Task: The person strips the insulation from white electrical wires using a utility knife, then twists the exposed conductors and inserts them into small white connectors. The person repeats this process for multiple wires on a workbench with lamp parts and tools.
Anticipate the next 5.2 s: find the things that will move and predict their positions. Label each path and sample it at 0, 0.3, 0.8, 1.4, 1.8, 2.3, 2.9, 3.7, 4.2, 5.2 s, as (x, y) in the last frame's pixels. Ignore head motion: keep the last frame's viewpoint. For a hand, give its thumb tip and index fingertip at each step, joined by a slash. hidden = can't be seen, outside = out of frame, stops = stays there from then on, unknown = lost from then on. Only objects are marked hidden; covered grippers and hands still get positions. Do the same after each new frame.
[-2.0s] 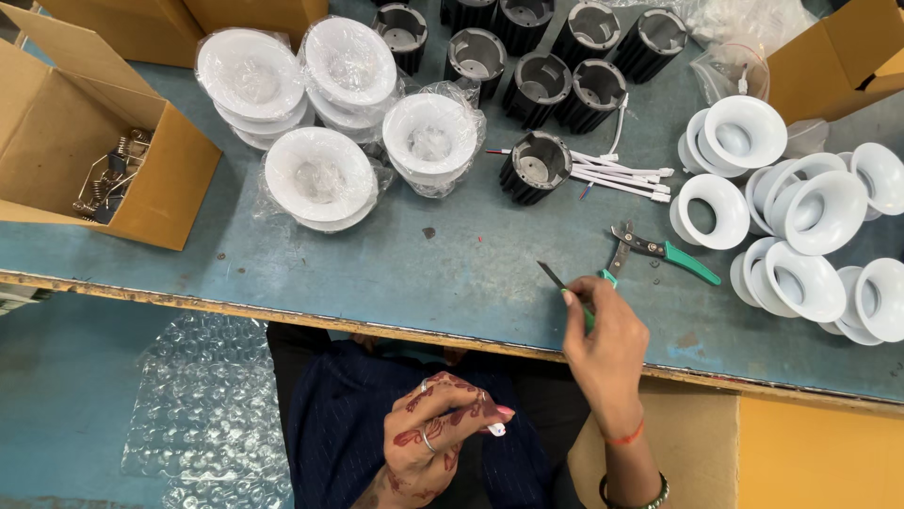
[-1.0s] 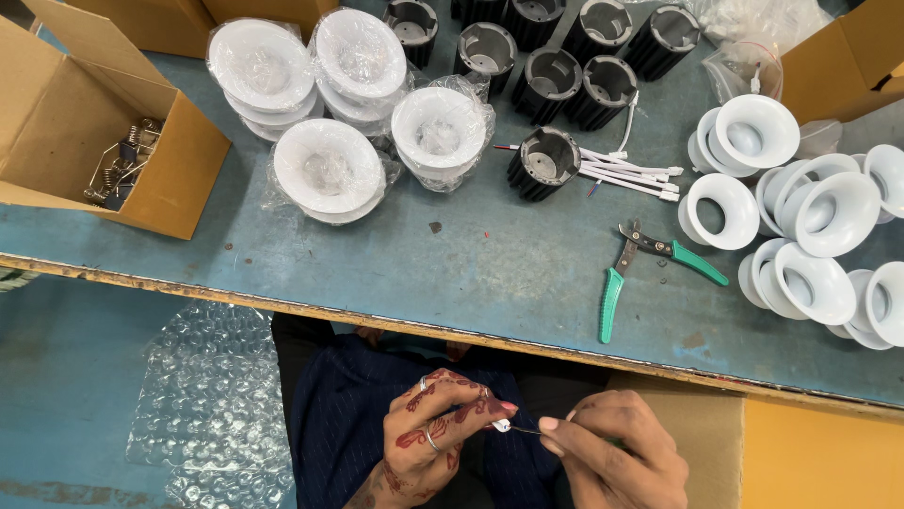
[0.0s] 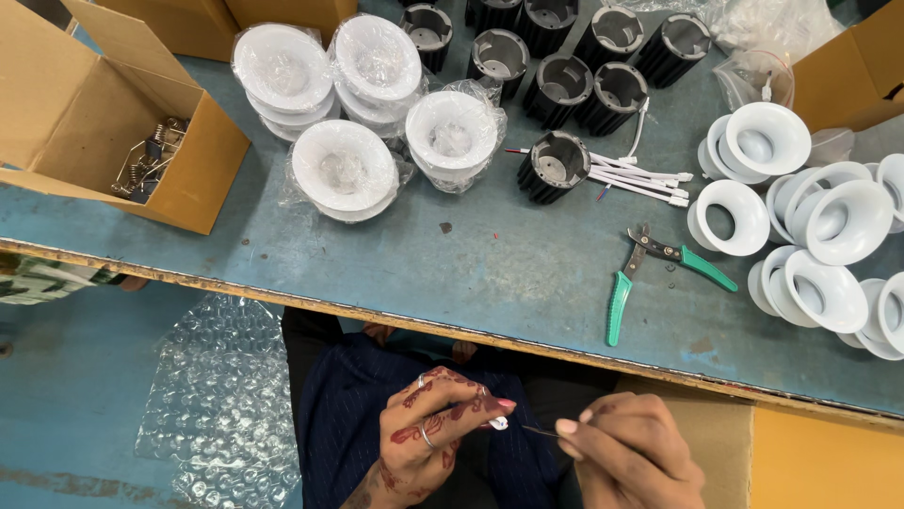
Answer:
green-handled utility knife: (551, 434) (536, 432) (533, 431) (532, 434) (589, 432) (575, 414) (578, 380) (610, 393) (546, 369) (544, 425)
white wire with connector: (497, 421) (501, 424) (500, 423) (502, 426) (496, 418) (496, 395) (524, 396) (525, 399) (533, 422) (520, 424)
left hand: (488, 411)/(505, 398) (484, 406)/(508, 400) (485, 408)/(507, 402) (493, 418)/(509, 407) (494, 418)/(506, 391) (490, 399)/(514, 360) (497, 408)/(526, 387) (510, 405)/(526, 395) (524, 430)/(545, 397) (509, 424)/(526, 404)
right hand: (552, 430)/(569, 426) (536, 434)/(551, 424) (534, 434)/(547, 421) (535, 438)/(547, 423) (605, 421)/(615, 424) (522, 400)/(541, 371) (544, 379)/(542, 381) (558, 382)/(572, 353) (532, 384)/(538, 394) (556, 412)/(560, 404)

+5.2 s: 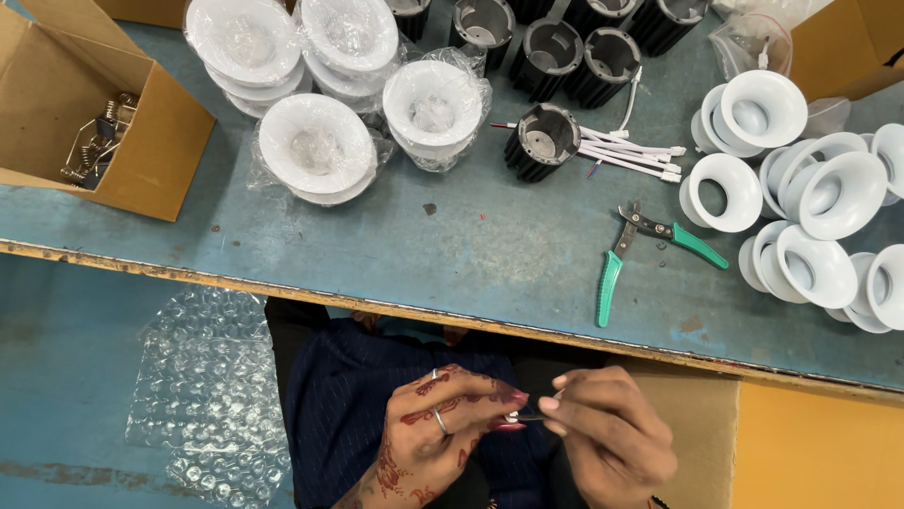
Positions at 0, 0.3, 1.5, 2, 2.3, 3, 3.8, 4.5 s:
green-handled utility knife: (535, 417) (523, 419) (527, 420) (528, 420) (528, 419) (565, 393) (563, 392) (546, 250)
white wire with connector: (511, 417) (514, 419) (521, 421) (519, 423) (522, 420) (516, 419) (512, 422) (474, 391)
left hand: (500, 416)/(517, 396) (506, 422)/(520, 401) (512, 425)/(522, 409) (509, 423)/(519, 409) (507, 423)/(520, 407) (513, 425)/(527, 405) (507, 423)/(524, 405) (469, 403)/(459, 348)
right hand: (547, 403)/(552, 396) (532, 412)/(539, 406) (537, 416)/(536, 404) (540, 418)/(538, 405) (542, 418)/(537, 404) (576, 395)/(583, 387) (566, 389)/(572, 380) (492, 401)/(483, 379)

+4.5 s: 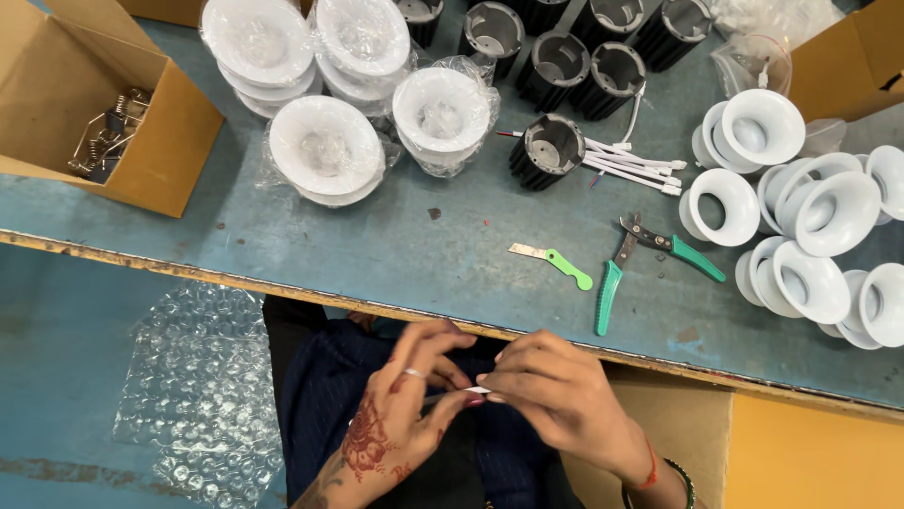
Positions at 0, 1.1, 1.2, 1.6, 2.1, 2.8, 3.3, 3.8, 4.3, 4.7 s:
green-handled utility knife: (554, 259) (554, 259) (554, 259) (554, 259) (554, 259) (554, 259) (554, 259) (554, 259) (554, 259) (544, 299)
white wire with connector: (476, 390) outside outside outside (486, 507) outside outside (472, 455) (449, 351) (461, 308)
left hand: (471, 402)/(462, 348) outside outside outside outside/(473, 506) outside outside (455, 465)/(456, 471) (455, 355)/(456, 341) (460, 312)/(463, 298)
right hand: (494, 400)/(486, 379) outside/(508, 506) outside outside outside outside outside (485, 466)/(480, 462) (526, 347)/(532, 320) (549, 301)/(552, 284)

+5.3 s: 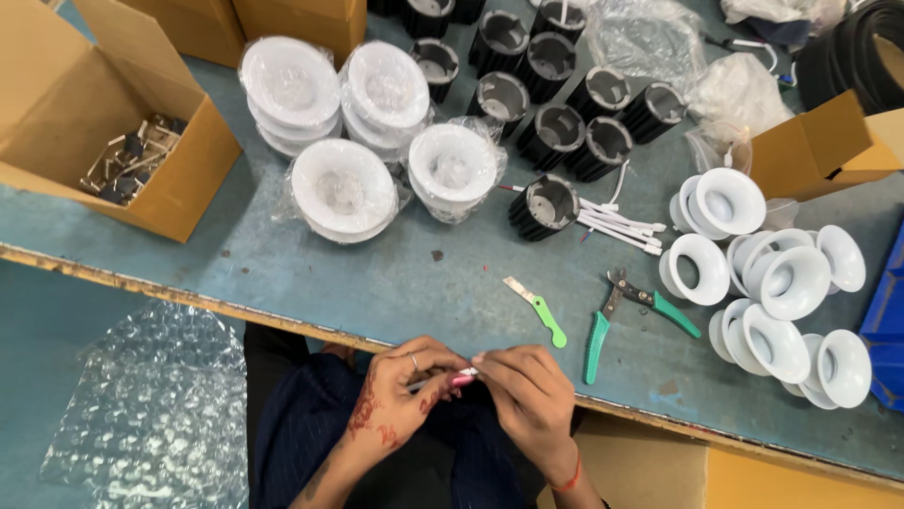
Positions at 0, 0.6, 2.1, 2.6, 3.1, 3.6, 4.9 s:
white wire with connector: (463, 373) (474, 414) (491, 428) (490, 428) (477, 407) (485, 419) (493, 432)
left hand: (457, 374)/(467, 365) (468, 426)/(472, 406) (477, 425)/(458, 402) (472, 427)/(460, 400) (463, 422)/(477, 390) (466, 426)/(486, 412) (475, 422)/(489, 420)
right hand: (480, 371)/(480, 358) (497, 415)/(500, 402) (489, 427)/(494, 409) (487, 433)/(497, 406) (509, 408)/(504, 396) (506, 410)/(524, 404) (491, 429)/(497, 412)

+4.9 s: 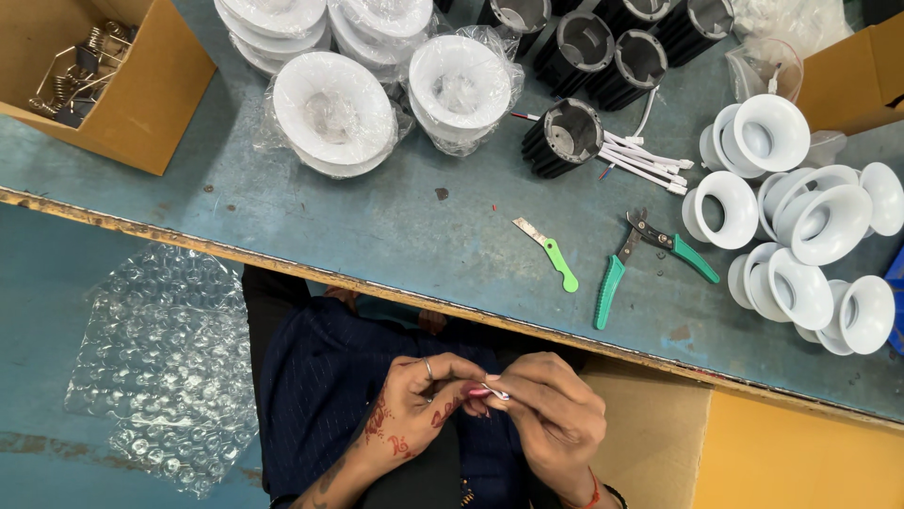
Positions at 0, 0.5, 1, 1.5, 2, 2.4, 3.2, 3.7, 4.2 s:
white wire with connector: (493, 393) (477, 394) (461, 402) (396, 328) (463, 346) (474, 300) (453, 180) stops
white wire with connector: hidden hidden hidden hidden hidden hidden (638, 158) (542, 234) (516, 246)
left hand: (474, 381)/(489, 379) (453, 399)/(462, 386) (426, 420)/(441, 398) (369, 346)/(382, 335) (444, 366)/(453, 351) (449, 318)/(461, 302) (458, 203)/(459, 187) (484, 226)/(491, 207) (499, 266)/(507, 253)
right hand: (491, 390)/(498, 373) (490, 407)/(483, 385) (502, 411)/(502, 391) (653, 293)/(667, 257) (494, 337)/(492, 332) (575, 294)/(568, 294) (645, 195)/(651, 190) (543, 260)/(541, 255) (562, 252)/(563, 232)

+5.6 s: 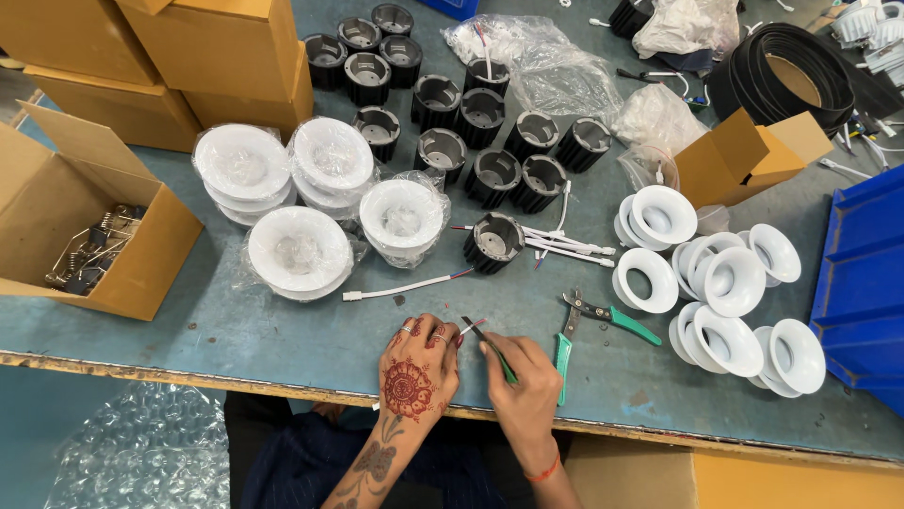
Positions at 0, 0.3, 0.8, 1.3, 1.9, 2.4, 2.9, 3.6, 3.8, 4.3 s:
green-handled utility knife: (494, 353) (491, 350) (485, 342) (486, 344) (486, 349) (486, 348) (482, 344) (483, 351) (478, 345) (479, 344)
right hand: (488, 345)/(490, 331) (484, 343)/(485, 337) (478, 336)/(479, 329) (477, 340)/(478, 334) (478, 341)/(479, 334) (478, 341)/(479, 335) (475, 338)/(474, 328) stops

